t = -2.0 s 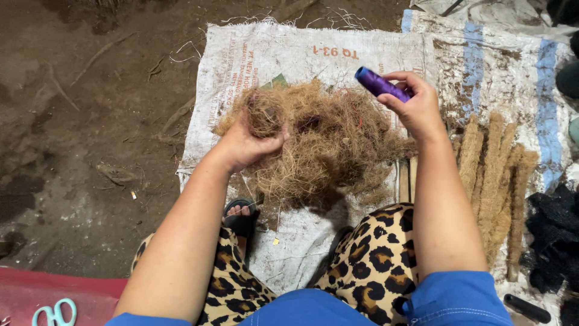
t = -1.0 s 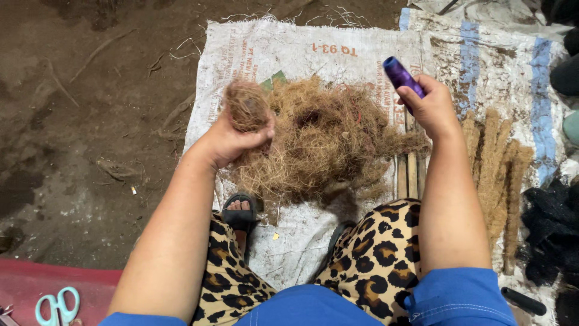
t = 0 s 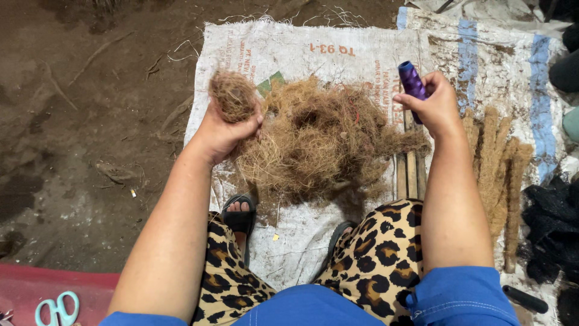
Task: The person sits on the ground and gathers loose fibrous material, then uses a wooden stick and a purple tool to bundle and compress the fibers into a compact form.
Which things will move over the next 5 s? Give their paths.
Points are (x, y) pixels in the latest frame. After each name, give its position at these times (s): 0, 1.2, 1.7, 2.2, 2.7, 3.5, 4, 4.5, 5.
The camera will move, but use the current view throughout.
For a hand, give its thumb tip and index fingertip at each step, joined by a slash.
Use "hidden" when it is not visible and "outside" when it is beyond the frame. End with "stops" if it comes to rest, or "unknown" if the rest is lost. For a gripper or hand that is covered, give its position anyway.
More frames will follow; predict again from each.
purple thread spool: (413, 84) (402, 83) (387, 87) (391, 84) (375, 100) (382, 96) (403, 99) (421, 121) (445, 139)
wooden stick wrapped in coconut fiber: (235, 109) (282, 126) (306, 133) (294, 125) (273, 117) (236, 110) (194, 96) (154, 93) (150, 93)
left hand: (260, 123)/(249, 97) (302, 134)/(307, 112) (295, 112)/(321, 116) (306, 114)/(311, 118) (271, 101)/(273, 97) (264, 113)/(241, 87) (214, 84)/(194, 79) (175, 72)/(158, 68) (164, 73)/(145, 68)
right hand: (395, 99)/(419, 88) (419, 59)/(392, 92) (410, 60)/(377, 99) (416, 56)/(384, 95) (370, 91)/(365, 96) (382, 91)/(380, 84) (396, 96)/(393, 87) (408, 122)/(405, 106) (436, 127)/(435, 123)

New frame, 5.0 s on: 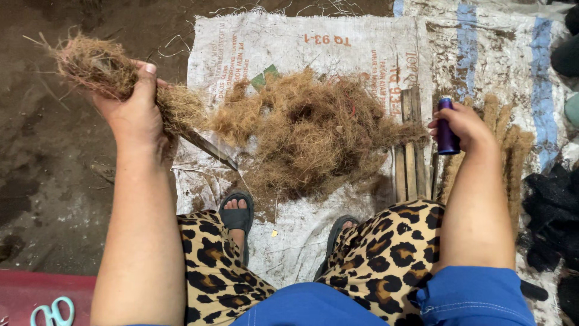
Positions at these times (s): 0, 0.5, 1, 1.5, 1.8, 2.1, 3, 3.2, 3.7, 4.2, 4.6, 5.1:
purple thread spool: (447, 127) (454, 138) (338, 112) (317, 122) stops
wooden stick wrapped in coconut fiber: (136, 89) (124, 87) (180, 90) (219, 90) (245, 100) (257, 109) (287, 127) stops
left hand: (149, 67)/(128, 62) (138, 66)/(115, 61) (204, 75)/(181, 67) (252, 91)/(239, 83) (272, 107)/(252, 87) (285, 116)/(265, 96) (308, 141)/(301, 107) (305, 140)/(298, 111) (266, 115)/(291, 118) (303, 151)/(300, 127) (271, 108)/(291, 105) (289, 120)/(294, 113)
right hand: (438, 114)/(436, 111) (452, 114)/(451, 115) (337, 120)/(335, 112) (326, 127)/(321, 110) (312, 106)/(307, 101) (293, 110)/(292, 120) (302, 108)/(301, 101) (307, 105)/(307, 102) (295, 123)/(295, 121) (292, 130)/(288, 119) (297, 125)/(295, 112) (307, 117)/(300, 97)

